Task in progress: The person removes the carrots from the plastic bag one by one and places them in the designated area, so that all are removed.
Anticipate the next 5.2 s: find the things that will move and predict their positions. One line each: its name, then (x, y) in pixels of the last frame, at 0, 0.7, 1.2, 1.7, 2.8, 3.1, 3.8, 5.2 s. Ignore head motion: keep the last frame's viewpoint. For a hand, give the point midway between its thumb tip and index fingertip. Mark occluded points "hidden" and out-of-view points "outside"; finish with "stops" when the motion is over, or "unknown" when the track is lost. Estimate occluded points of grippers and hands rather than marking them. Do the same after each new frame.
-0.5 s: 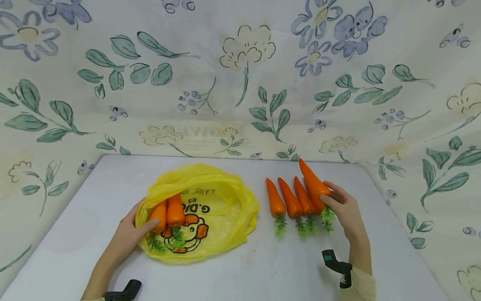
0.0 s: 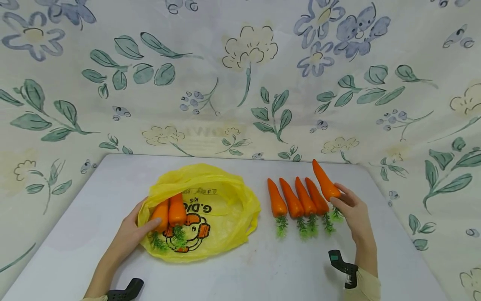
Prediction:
orange toy carrot with green leaves: (327, 185) (334, 192) (331, 197) (329, 196) (333, 197) stops
right hand: (319, 189) (325, 193) (323, 202) (321, 203) (328, 200) (329, 197) (320, 193) (284, 189)

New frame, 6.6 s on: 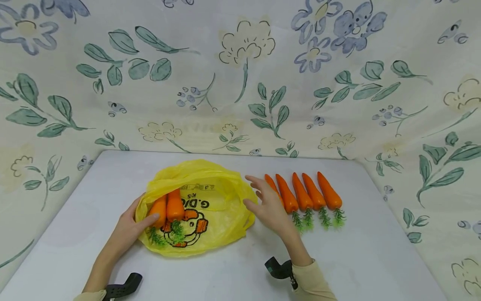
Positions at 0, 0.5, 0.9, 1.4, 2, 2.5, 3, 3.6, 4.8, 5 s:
right hand: (232, 188) (216, 193) (208, 193) (192, 201) (175, 203) (157, 208) (160, 211) (162, 211) stops

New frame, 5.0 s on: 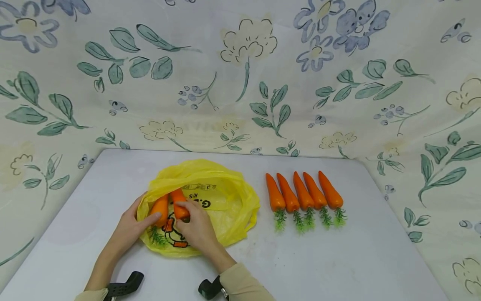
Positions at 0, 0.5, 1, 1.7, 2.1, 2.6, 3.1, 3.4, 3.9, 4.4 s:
orange toy carrot with green leaves: (180, 204) (179, 205) (178, 205) (183, 207) (189, 205) (192, 205) (202, 203) (203, 202) (210, 202) (222, 201)
right hand: (166, 211) (166, 211) (166, 211) (171, 213) (179, 210) (183, 210) (193, 208) (194, 208) (201, 210) (215, 209)

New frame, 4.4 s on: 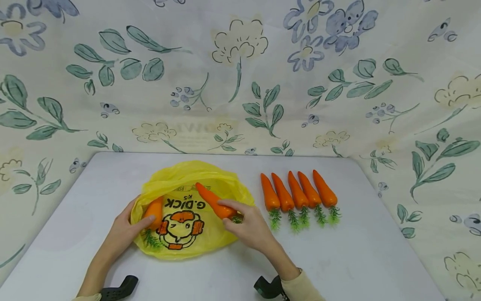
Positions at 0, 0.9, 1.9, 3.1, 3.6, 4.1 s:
orange toy carrot with green leaves: (216, 202) (242, 189) (286, 177) (327, 175) (341, 179) (338, 186)
right hand: (209, 210) (236, 197) (278, 184) (316, 177) (329, 181) (327, 188)

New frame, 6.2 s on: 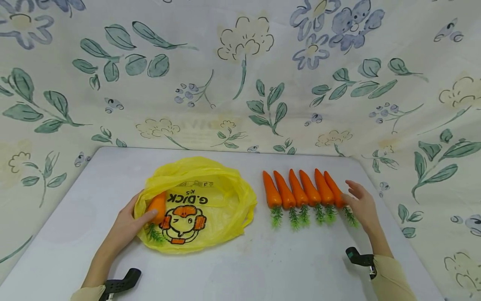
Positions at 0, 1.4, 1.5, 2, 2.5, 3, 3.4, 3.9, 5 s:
right hand: (330, 185) (279, 181) (276, 180) (253, 181) (231, 184) (227, 179) (216, 185) (189, 196) (159, 204)

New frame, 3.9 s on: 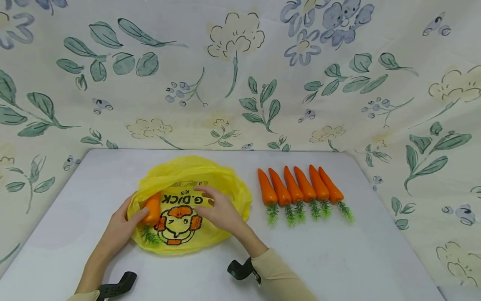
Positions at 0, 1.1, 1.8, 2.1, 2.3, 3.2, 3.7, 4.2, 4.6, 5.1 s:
right hand: (183, 197) (153, 205) (143, 206) (140, 209) (141, 211) stops

